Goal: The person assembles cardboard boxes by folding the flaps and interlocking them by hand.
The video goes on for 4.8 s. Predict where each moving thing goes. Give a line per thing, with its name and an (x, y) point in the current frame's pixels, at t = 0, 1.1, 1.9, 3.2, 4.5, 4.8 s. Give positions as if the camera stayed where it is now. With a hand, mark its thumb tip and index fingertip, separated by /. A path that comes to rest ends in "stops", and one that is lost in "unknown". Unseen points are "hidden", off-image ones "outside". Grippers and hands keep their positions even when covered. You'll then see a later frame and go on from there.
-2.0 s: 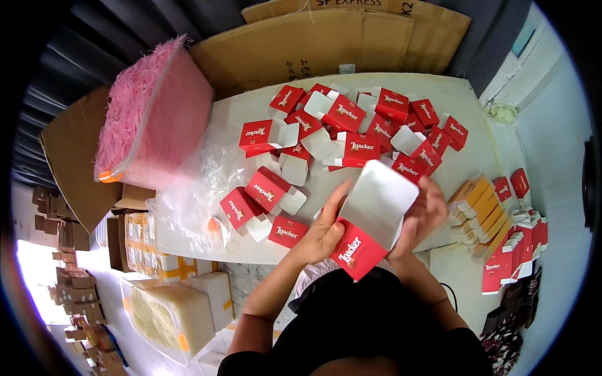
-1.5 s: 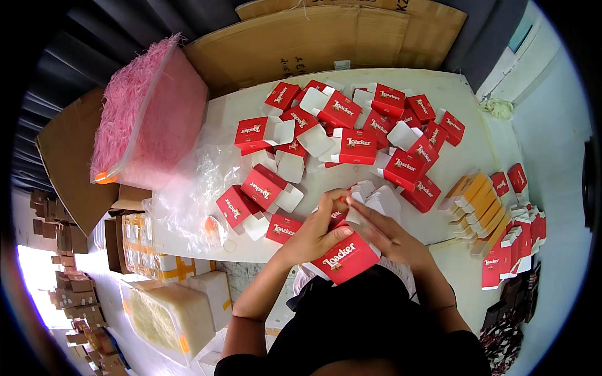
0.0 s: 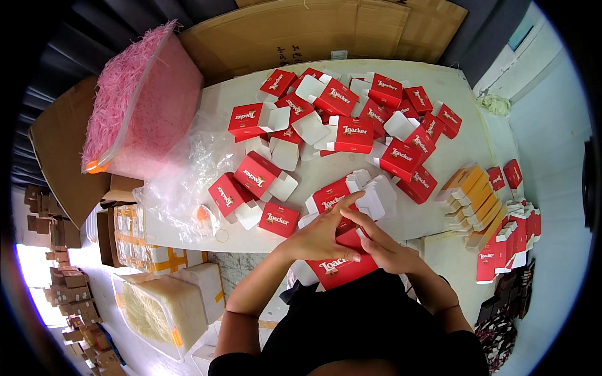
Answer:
red Loacker carton: (342, 259) (441, 195) (509, 173) stops
red Loacker carton: (336, 198) (336, 198) (343, 209) (339, 211) (347, 232) (341, 242)
left hand: (360, 265)/(360, 194) (319, 187)/(321, 152) (351, 227)/(336, 184) (326, 205)/(326, 213) (349, 226)/(350, 195) (351, 233)/(349, 182)
right hand: (361, 242)/(346, 210) (451, 208)/(443, 190) (375, 218)/(384, 206) (377, 206)/(384, 182) (386, 200)/(390, 172) (363, 233)/(359, 190)

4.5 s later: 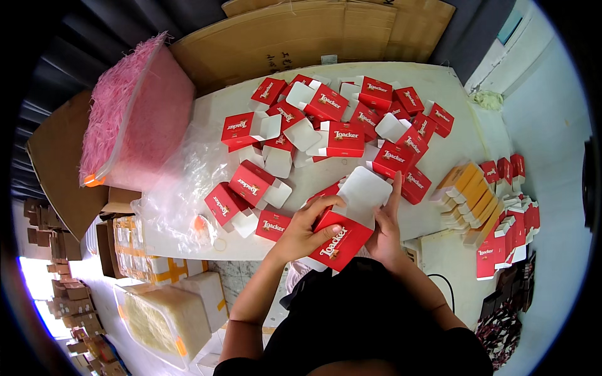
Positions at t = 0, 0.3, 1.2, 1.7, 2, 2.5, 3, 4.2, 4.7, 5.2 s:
red Loacker carton: (341, 237) (334, 248) (335, 258) (337, 257) (336, 256) (336, 259) (334, 264) (332, 266) (324, 270) (436, 203)
left hand: (342, 231)/(341, 200) (344, 238)/(340, 188) (346, 257)/(345, 195) (347, 259)/(349, 199) (346, 259)/(349, 199) (343, 264)/(352, 203) (344, 269)/(354, 209) (347, 241)/(358, 222) (345, 247)/(354, 224) (303, 191)/(307, 176)
right hand: (377, 204)/(381, 175) (356, 237)/(350, 195) (361, 240)/(352, 204) (364, 239)/(348, 208) (355, 246)/(346, 212) (359, 246)/(346, 217) (349, 258)/(344, 227) (361, 244)/(348, 215) (337, 272)/(334, 225) (434, 210)/(426, 193)

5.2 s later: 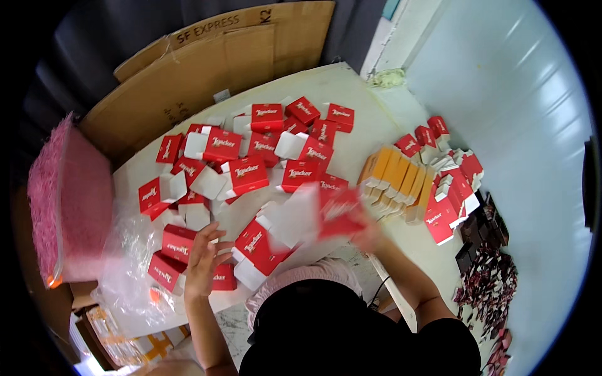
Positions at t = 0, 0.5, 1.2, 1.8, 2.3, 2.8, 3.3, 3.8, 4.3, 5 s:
red Loacker carton: (339, 212) (438, 125) stops
red Loacker carton: (260, 246) (260, 246) (261, 245) (238, 294) (235, 297) (216, 310) (226, 312) (215, 315) (200, 319) (307, 236)
left hand: (214, 242)/(218, 224) (285, 261)/(256, 228) (279, 251)/(243, 223) (235, 295)/(259, 268) (253, 288)/(247, 246) (261, 280)/(253, 244) (273, 283)/(269, 242) (273, 285)/(269, 243) (271, 279)/(271, 249) (248, 242)/(247, 225)
right hand: (353, 211)/(341, 197) (347, 210)/(345, 202) (286, 239)/(289, 232) (287, 260)/(288, 263) (283, 248)/(288, 211) (291, 293)/(254, 260) (276, 273)/(256, 250) (278, 268)/(258, 246) (276, 276)/(257, 246) (316, 225)/(308, 217)

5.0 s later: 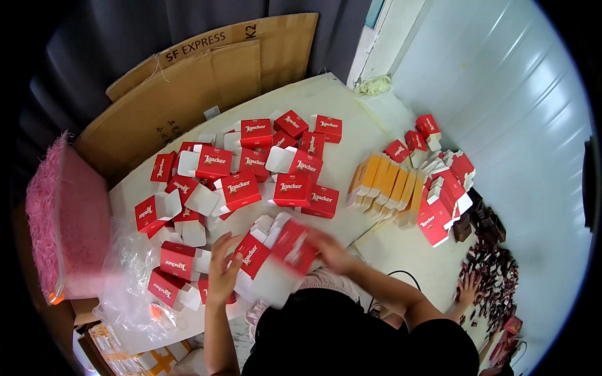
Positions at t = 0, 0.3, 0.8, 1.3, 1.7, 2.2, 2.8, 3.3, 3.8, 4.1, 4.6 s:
red Loacker carton: (294, 247) (421, 152) (410, 141) stops
red Loacker carton: (252, 256) (252, 256) (255, 257) (256, 256) (255, 256) (236, 297) (259, 295) (262, 299) (276, 298) stops
left hand: (242, 256)/(240, 240) (262, 265)/(234, 238) (282, 272)/(251, 241) (282, 270)/(253, 235) (280, 269)/(251, 234) (219, 311)/(254, 285) (260, 302)/(242, 248) (263, 288)/(251, 256) (276, 291)/(270, 251) (273, 286)/(270, 252) (272, 284)/(266, 244)
right hand: (307, 236)/(300, 229) (418, 183)/(412, 189) (296, 249)/(298, 238) (290, 255)/(290, 240) (280, 257)/(284, 248) (278, 263)/(274, 265) (275, 256)/(269, 229) (280, 290)/(253, 265) (280, 274)/(265, 257) (277, 270)/(264, 257) (280, 279)/(260, 262)

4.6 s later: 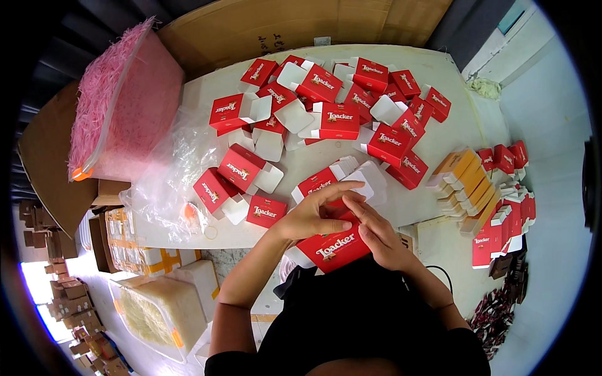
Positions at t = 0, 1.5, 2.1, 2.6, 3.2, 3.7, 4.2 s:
red Loacker carton: (334, 243) (518, 178) stops
red Loacker carton: (319, 185) (319, 185) (337, 194) (333, 192) (326, 225) (327, 235) (352, 227)
left hand: (348, 229)/(361, 184) (335, 217)/(319, 171) (341, 219)/(328, 175) (340, 218)/(318, 174) (286, 217)/(326, 206) (303, 259)/(346, 225) (322, 241)/(339, 180)
right hand: (361, 226)/(347, 200) (446, 192)/(440, 188) (365, 202)/(373, 186) (355, 203)/(360, 195) (362, 206)/(361, 197) (363, 219)/(367, 214) (389, 187)/(390, 158)

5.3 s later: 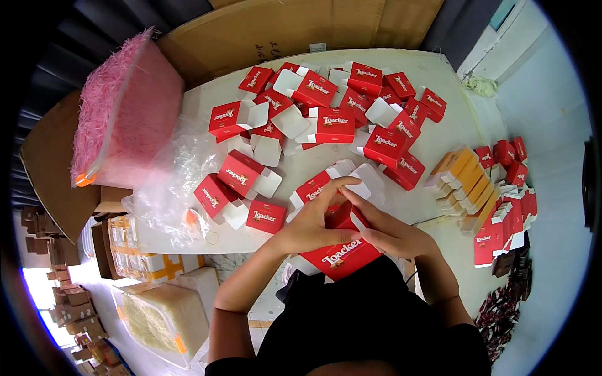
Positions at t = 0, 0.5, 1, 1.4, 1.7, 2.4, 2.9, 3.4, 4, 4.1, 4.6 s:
red Loacker carton: (340, 246) (344, 253) (345, 253) (344, 253) (342, 252) (339, 254) (337, 237) (514, 166) stops
red Loacker carton: (316, 189) (316, 189) (316, 189) (316, 189) (316, 189) (316, 189) (316, 189) (316, 189) (316, 189) (316, 189) (331, 198)
left hand: (353, 238)/(356, 180) (346, 254)/(362, 192) (344, 252)/(358, 199) (351, 249)/(358, 197) (347, 246)/(357, 196) (344, 241)/(358, 213) (343, 226)/(352, 198) (322, 195)/(316, 178) (335, 220)/(314, 182) stops
right hand: (363, 233)/(350, 190) (376, 237)/(356, 205) (382, 228)/(360, 199) (382, 226)/(365, 196) (372, 232)/(360, 197) (357, 255)/(356, 204) (352, 230)/(356, 194) (484, 189)/(476, 185) (368, 202)/(379, 185) (364, 202)/(373, 186) (350, 203)/(356, 198)

